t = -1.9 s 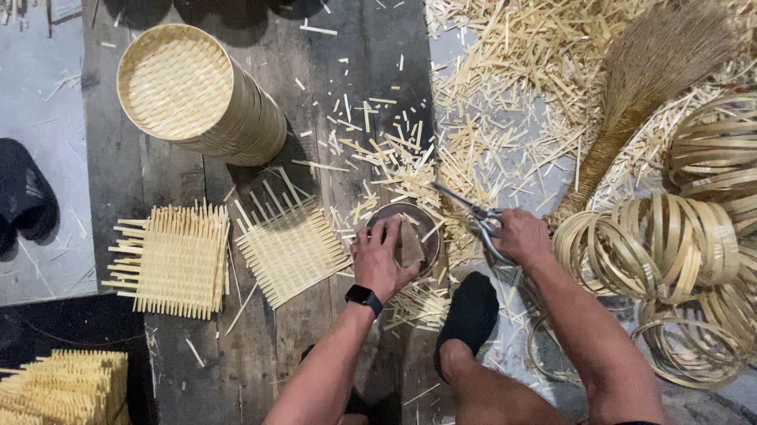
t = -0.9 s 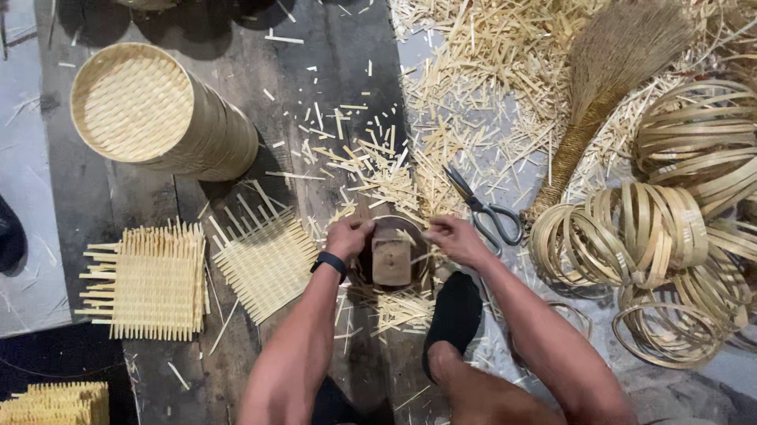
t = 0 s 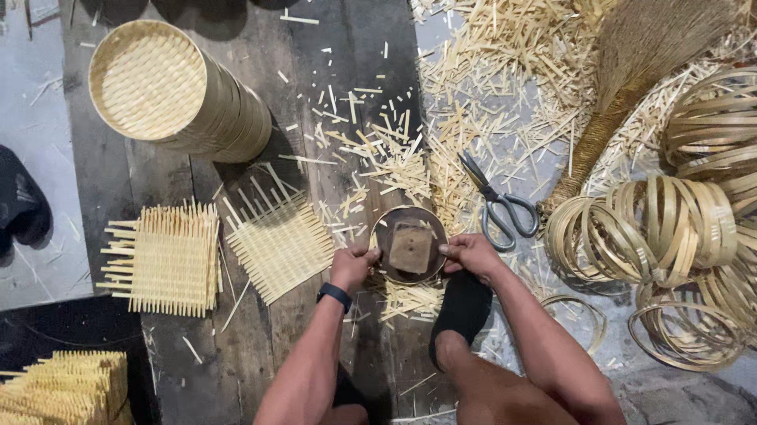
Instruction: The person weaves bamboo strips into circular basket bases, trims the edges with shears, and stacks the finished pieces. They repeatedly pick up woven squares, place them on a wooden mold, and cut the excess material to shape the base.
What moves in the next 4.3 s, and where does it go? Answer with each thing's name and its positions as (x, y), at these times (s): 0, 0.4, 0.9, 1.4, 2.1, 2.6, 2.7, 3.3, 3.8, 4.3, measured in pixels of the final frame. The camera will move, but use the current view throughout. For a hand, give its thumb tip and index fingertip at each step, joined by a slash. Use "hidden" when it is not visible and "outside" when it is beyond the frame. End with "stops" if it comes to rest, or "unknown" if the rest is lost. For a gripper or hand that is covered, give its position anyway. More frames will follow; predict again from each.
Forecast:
round woven bamboo basket base: (409, 246) (409, 245) (406, 240) (399, 232) (405, 232) (401, 227) (388, 240) (345, 234) (390, 246) (385, 227)
round wooden mold with block handle: (409, 246) (408, 245) (405, 240) (424, 239) (429, 249) (419, 249) (420, 251) (413, 248) (399, 250) (399, 250)
left hand: (377, 250)/(374, 251) (378, 246)/(371, 253) (392, 264)/(392, 274) (399, 250)/(384, 225) (403, 233)/(399, 217) (381, 223)/(384, 218) (360, 219)/(369, 224) (290, 202)/(299, 204) (359, 207)/(364, 219) (424, 263)/(416, 246)
right hand: (442, 249)/(442, 253) (442, 245)/(443, 250) (426, 258)/(424, 257) (408, 263)/(443, 211) (422, 249)/(429, 236) (410, 259)/(438, 234) (431, 257)/(436, 238) (449, 234)/(445, 235) (434, 228)/(437, 217) (440, 227)/(440, 229)

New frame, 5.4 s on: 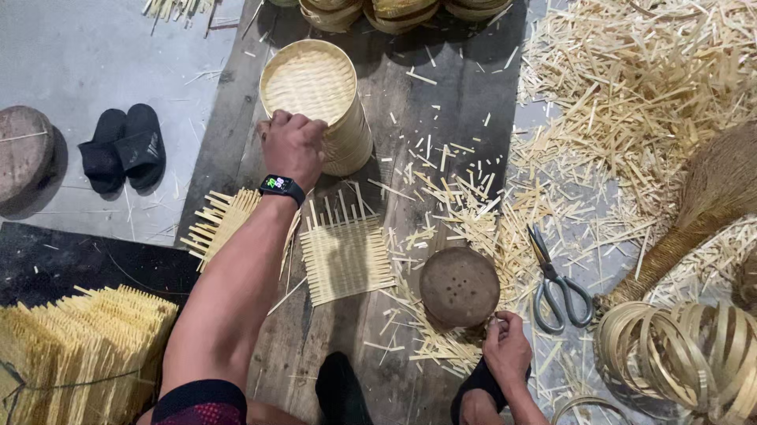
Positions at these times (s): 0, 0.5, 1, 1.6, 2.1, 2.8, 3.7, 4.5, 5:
woven bamboo square: (345, 256) (345, 256) (345, 256) (347, 246) (441, 247) (470, 279) (473, 277) (489, 283) (489, 283)
left hand: (317, 139)/(326, 126) (318, 142)/(317, 123) (335, 280)/(335, 251) (345, 287)/(347, 268) (403, 282)/(420, 271) (428, 273)/(419, 266) (427, 265)/(407, 249) (430, 249)/(416, 230) (440, 256)/(428, 234)
right hand: (494, 323)/(501, 315) (492, 322)/(500, 315) (490, 318)/(496, 312) (493, 318)/(498, 313) (521, 293)/(502, 287) (494, 284)/(503, 280) (659, 320)/(684, 321) outside outside

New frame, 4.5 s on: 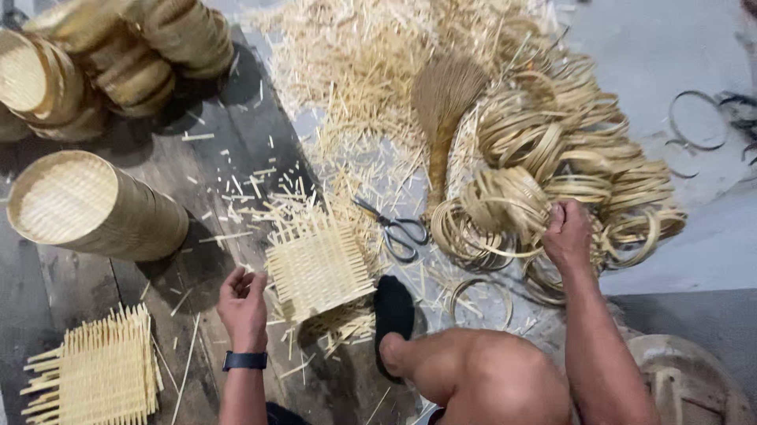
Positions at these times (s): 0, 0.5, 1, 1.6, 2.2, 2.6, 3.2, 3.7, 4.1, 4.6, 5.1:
bamboo ring: (516, 228) (522, 228) (526, 190) (377, 345) (359, 385) (288, 289) (316, 324) (317, 270) (323, 265) stops
left hand: (260, 276)/(243, 269) (258, 273)/(242, 264) (302, 285)/(296, 269) (345, 323)/(343, 286) (251, 274)/(286, 329) (191, 287)/(224, 294) (239, 272)/(247, 298) (267, 267)/(271, 276) (289, 277)/(283, 273) (290, 276)/(283, 274) (292, 281)/(290, 286)
right hand: (555, 206)/(558, 202) (544, 214)/(554, 211) (509, 192)/(517, 176) (372, 294)/(356, 287) (290, 335)/(288, 334) (340, 239)/(324, 248) (326, 255)/(329, 282) (349, 246)/(355, 241) (353, 252)/(356, 242) (353, 253)/(359, 247) (354, 257)/(364, 262)

